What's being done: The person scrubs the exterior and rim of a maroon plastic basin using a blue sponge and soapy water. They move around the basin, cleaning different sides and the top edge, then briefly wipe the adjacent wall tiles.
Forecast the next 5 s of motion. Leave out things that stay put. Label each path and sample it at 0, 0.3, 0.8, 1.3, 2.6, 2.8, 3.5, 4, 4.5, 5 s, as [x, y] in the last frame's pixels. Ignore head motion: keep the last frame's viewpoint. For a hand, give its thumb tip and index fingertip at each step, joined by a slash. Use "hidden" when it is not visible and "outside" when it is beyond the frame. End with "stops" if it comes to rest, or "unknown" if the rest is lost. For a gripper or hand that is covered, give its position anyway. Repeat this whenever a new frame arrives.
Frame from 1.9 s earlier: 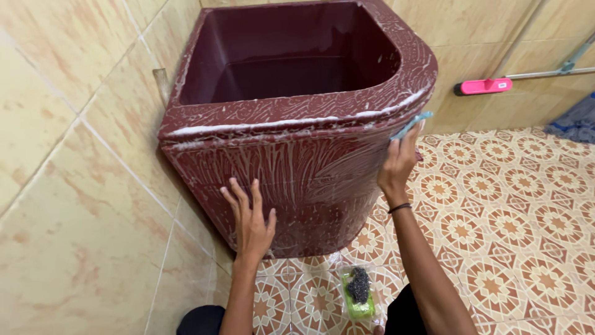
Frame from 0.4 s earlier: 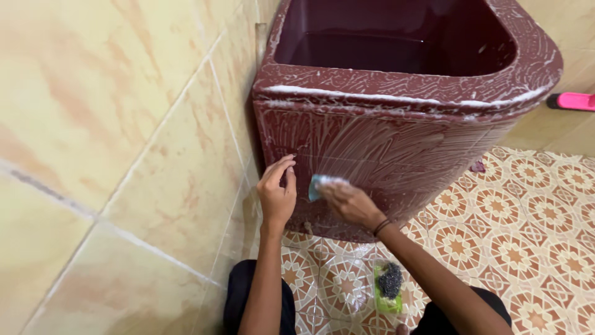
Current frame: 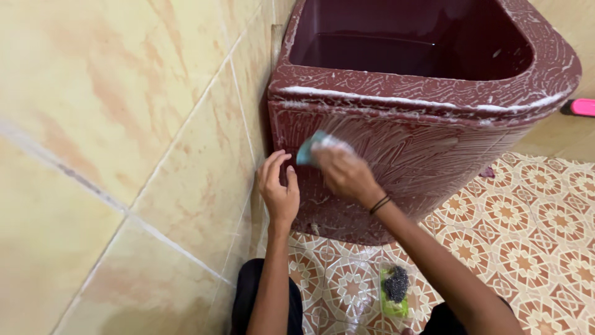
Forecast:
blue sponge: [316, 149] [304, 168] [287, 167] [282, 170] [299, 207] [307, 190] [339, 187] [345, 189] [370, 181] [392, 194]
left hand: [289, 167]/[287, 155] [286, 167]/[284, 154] [280, 166]/[275, 152] [280, 165]/[273, 152] [306, 205]/[292, 199] [313, 195]/[298, 189] [350, 194]/[333, 179] [355, 196]/[341, 183] [373, 196]/[375, 182] [383, 206]/[399, 195]
right hand: [326, 167]/[317, 152] [314, 178]/[305, 168] [302, 178]/[287, 167] [297, 176]/[284, 163] [381, 224]/[374, 210] [378, 228]/[372, 212] [411, 236]/[406, 222] [424, 244]/[419, 232] [415, 240]/[409, 228] [413, 242]/[408, 230]

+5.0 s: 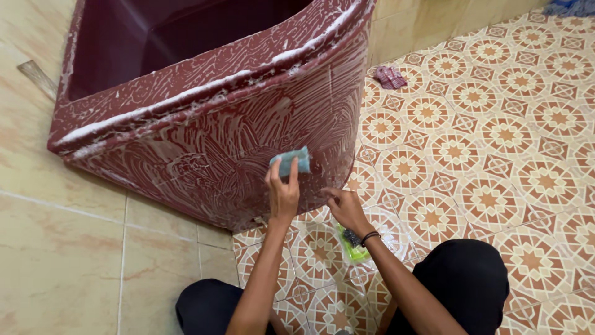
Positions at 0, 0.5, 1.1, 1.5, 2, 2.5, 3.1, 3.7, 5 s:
blue sponge: [290, 163] [309, 170] [320, 155] [326, 154] [334, 152] [333, 152] [334, 155] [324, 165] [346, 155]
left hand: [289, 178]/[294, 162] [308, 187]/[311, 167] [313, 190]/[314, 167] [278, 179]/[269, 157] [267, 185]/[269, 162] [269, 187]/[269, 163] [271, 191]/[273, 167] [273, 194]/[273, 167] [313, 188]/[313, 162]
right hand: [330, 198]/[323, 188] [323, 186]/[318, 172] [316, 174]/[326, 155] [317, 173]/[333, 150] [319, 173]/[339, 149] [320, 171]/[340, 148] [314, 171]/[334, 146] [305, 179]/[319, 164] [351, 157]/[348, 153]

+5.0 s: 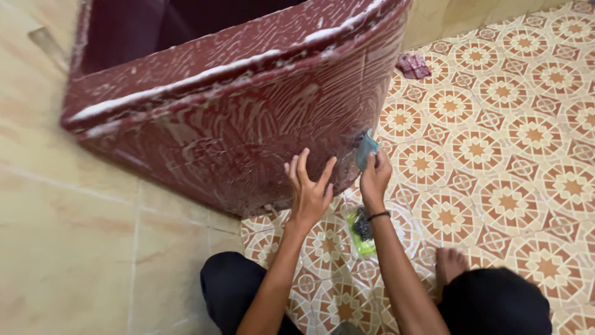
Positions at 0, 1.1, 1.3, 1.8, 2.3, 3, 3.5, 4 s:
blue sponge: [366, 150] [395, 28] [404, 37] [395, 48] outside outside outside outside
left hand: [331, 184]/[333, 158] [369, 114]/[369, 87] [364, 117]/[368, 87] [368, 105]/[366, 82] [376, 68]/[362, 60] [377, 58]/[365, 33] [374, 55]/[369, 36] [367, 52]/[354, 49]
right hand: [372, 152]/[369, 148] [395, 54]/[396, 37] [389, 63]/[402, 37] [382, 77]/[398, 45] [394, 16]/outside [386, 23]/outside outside [376, 16]/outside

